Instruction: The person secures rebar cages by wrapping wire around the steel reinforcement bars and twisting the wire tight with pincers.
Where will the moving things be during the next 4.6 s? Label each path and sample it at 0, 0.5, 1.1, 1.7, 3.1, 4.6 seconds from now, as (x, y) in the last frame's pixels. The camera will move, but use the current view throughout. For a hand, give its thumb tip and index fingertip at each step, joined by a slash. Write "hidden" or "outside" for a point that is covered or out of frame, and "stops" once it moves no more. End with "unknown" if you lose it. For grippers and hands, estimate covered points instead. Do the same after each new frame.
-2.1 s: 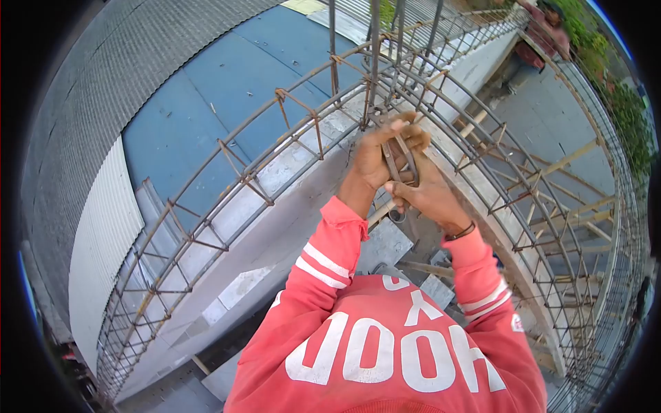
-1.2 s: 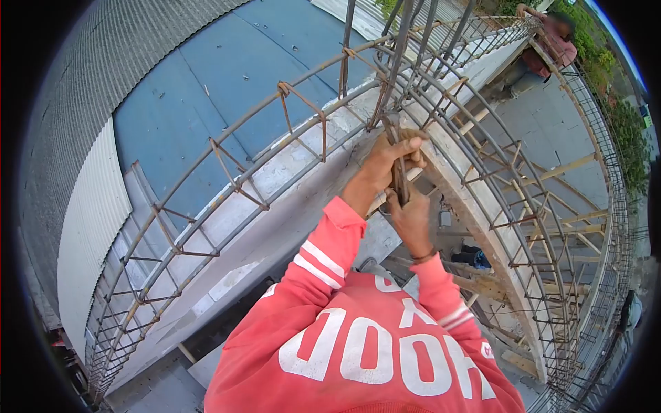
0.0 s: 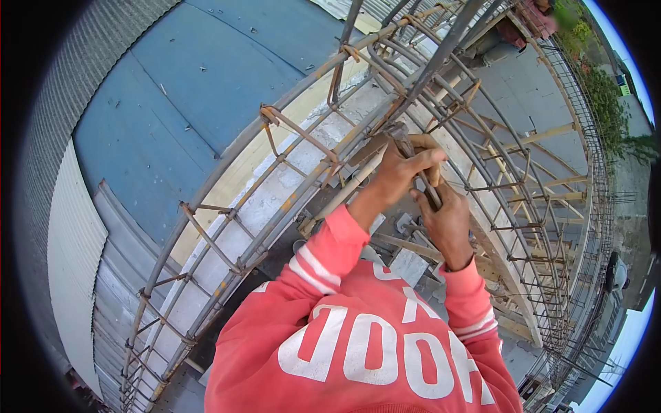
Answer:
steel pincers: (415, 165) (422, 176) (416, 181) (406, 197) (463, 272) (473, 248)
left hand: (431, 142)/(436, 154) (429, 129)/(443, 151) (421, 127)/(432, 149) (424, 163)/(421, 170) outside (482, 261)/(473, 245)
right hand: (421, 199)/(433, 196) (419, 239)/(428, 221) (439, 242)/(428, 251) (428, 240)/(400, 251) (456, 281)/(456, 276) (456, 261)/(456, 256)

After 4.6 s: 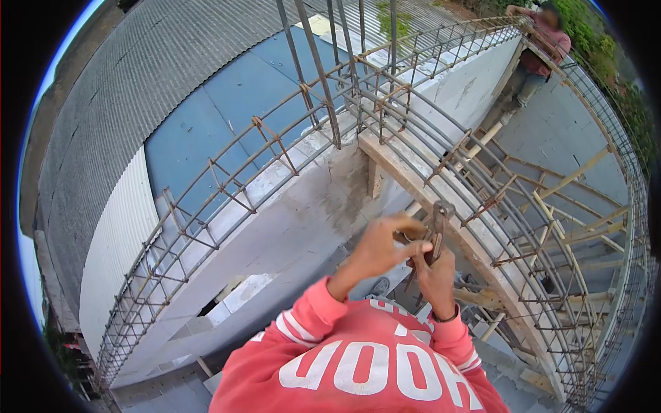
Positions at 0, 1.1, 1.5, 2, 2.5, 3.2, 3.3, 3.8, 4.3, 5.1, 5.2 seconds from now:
steel pincers: (434, 240) (341, 159) (365, 176) (332, 222) (380, 237) (373, 210) (389, 210) (498, 169) (507, 164) (493, 75) (489, 72)
thin tie wire: hidden (205, 157) (206, 151) (209, 150) (208, 161) (206, 163) (207, 163) (207, 168) (204, 178) (242, 125) (241, 125)
left hand: (423, 239)/(418, 225) (209, 173)/(204, 167) (207, 167)/(204, 162) (209, 164)/(207, 159) (211, 173)/(208, 167) (208, 176)/(203, 170) (208, 176)/(202, 170) (208, 182)/(201, 175) (204, 186)/(201, 178) (243, 134)/(240, 139) (238, 135)/(235, 137)
right hand: (413, 250)/(415, 246) (336, 162)/(343, 144) (336, 176)/(343, 166) (326, 232)/(334, 219) (371, 244)/(378, 235) (363, 219)/(372, 217) (375, 207)/(385, 205) (474, 164)/(482, 175) (495, 175)/(493, 179) (491, 79)/(497, 86) (487, 75)/(494, 81)

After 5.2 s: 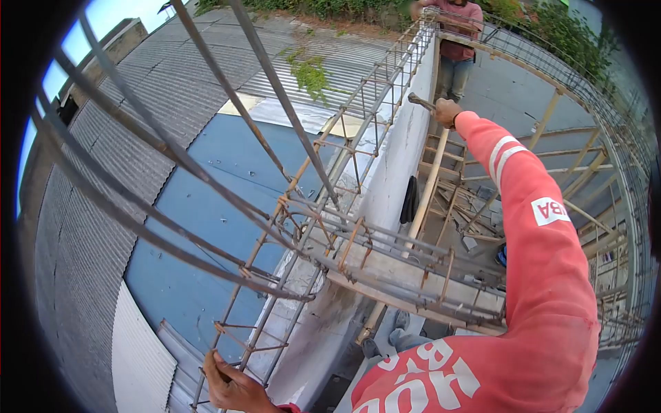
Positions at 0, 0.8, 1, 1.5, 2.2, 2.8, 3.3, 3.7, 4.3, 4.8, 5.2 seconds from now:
steel pincers: (431, 106) (419, 96) (434, 146) (460, 96) (527, 190) (466, 158) (497, 238) (492, 259) (519, 223) (515, 254) (521, 252)
thin tie wire: (209, 341) (204, 347) (202, 348) (208, 348) (211, 351) (213, 353) (195, 288) hidden hidden hidden hidden
left hand: (213, 357)/(211, 355) (213, 355)/(208, 353) (211, 360)/(209, 356) (219, 363)/(216, 358) (221, 369)/(219, 363) (218, 366)/(225, 367) (197, 297)/(201, 307) (228, 274)/(228, 287) (228, 287)/(226, 280) (225, 284)/(227, 292) (227, 288)/(225, 282)
right hand: (431, 112)/(440, 114) (422, 100)/(426, 100) (427, 143)/(433, 154) (461, 111)/(475, 116) (508, 173)/(516, 196) (471, 179)/(479, 175) (516, 249)/(516, 232) (509, 259)/(507, 252) (537, 234)/(534, 220) (531, 268)/(530, 254) (529, 270)/(533, 255)

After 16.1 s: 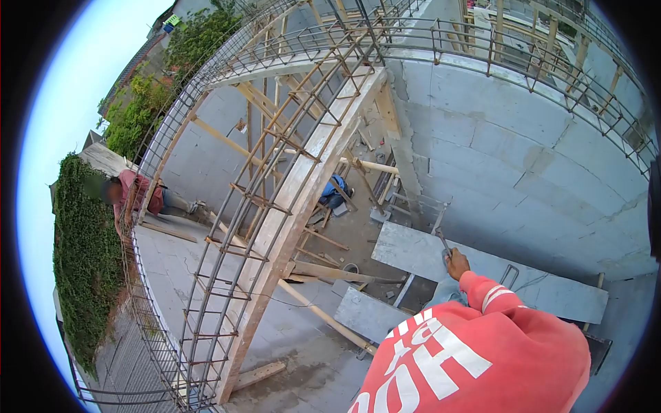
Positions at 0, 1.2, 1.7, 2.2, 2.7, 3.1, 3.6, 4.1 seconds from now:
steel pincers: (447, 251) (563, 18) (541, 28) (525, 72) stops
thin tie wire: hidden hidden (396, 82) (401, 62) (411, 71) (407, 78) (416, 72) (399, 59)
left hand: (193, 405)/(186, 402) (360, 110)/(365, 113) (396, 84)/(403, 90) (405, 62)/(409, 68) (399, 64)/(405, 66) (391, 64)/(398, 69) (403, 63)/(402, 67) (396, 60)/(379, 63)
right hand: (446, 255)/(451, 254) (547, 7)/(548, 12) (526, 13)/(535, 23) (516, 27)/(523, 26) (422, 72)/(421, 79) (413, 82)/(415, 86) (422, 58)/(418, 55) (411, 54)/(407, 51)

